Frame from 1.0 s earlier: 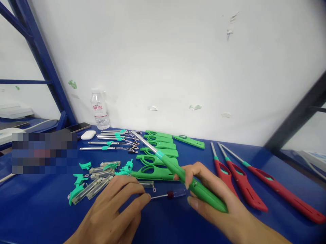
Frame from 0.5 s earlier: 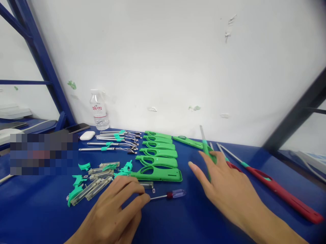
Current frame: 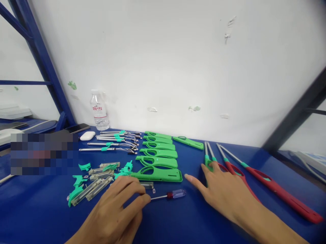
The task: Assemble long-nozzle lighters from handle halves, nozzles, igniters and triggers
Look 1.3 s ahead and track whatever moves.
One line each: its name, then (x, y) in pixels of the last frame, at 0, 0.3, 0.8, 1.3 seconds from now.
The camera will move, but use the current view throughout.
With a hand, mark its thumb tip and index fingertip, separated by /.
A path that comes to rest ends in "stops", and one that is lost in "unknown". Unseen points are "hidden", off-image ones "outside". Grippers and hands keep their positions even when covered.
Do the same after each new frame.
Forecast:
assembled green long-nozzle lighter: (208, 165) (209, 166) (211, 172) (211, 172)
left hand: (133, 196)/(152, 202) (132, 195)/(151, 203) (98, 150)/(108, 151) (111, 152)/(111, 145)
right hand: (187, 174)/(200, 173) (192, 172)/(198, 169) (197, 146)/(199, 141) (187, 150)/(186, 143)

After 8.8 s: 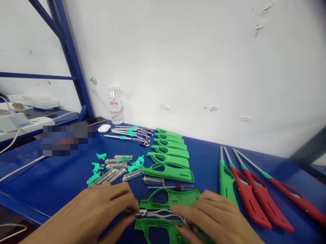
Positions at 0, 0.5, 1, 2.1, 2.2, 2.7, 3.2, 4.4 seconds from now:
metal nozzle with wires and teal collar: (142, 213) (141, 225) (139, 226) (135, 213) (135, 214) (135, 214) (135, 214) (92, 210)
teal plastic trigger: (134, 167) (134, 167) (134, 167) (134, 167) (134, 167) (134, 167) (134, 168) (163, 212)

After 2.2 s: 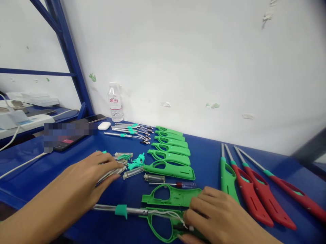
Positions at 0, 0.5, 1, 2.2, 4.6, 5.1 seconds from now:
metal nozzle with wires and teal collar: (135, 211) (135, 211) (135, 211) (92, 207) (100, 205) (100, 204)
teal plastic trigger: (134, 164) (134, 164) (134, 165) (164, 210) hidden (167, 221)
left hand: (125, 174)/(127, 169) (125, 165)/(130, 164) (132, 165)/(132, 166) (148, 206)/(165, 203) unknown
right hand: (180, 235)/(191, 230) (177, 229)/(190, 230) (174, 226)/(189, 230) (174, 226)/(187, 229) (177, 227)/(189, 231) (180, 224)/(189, 232)

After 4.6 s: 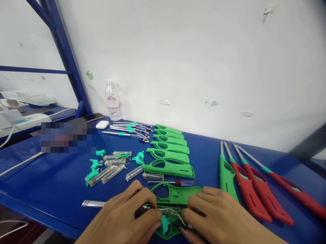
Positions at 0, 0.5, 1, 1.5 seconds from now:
metal nozzle with wires and teal collar: (98, 204) (98, 204) (101, 202) (103, 199)
right hand: (176, 225)/(188, 229) (179, 222)/(189, 229) (178, 221)/(189, 231) (178, 217)/(188, 227)

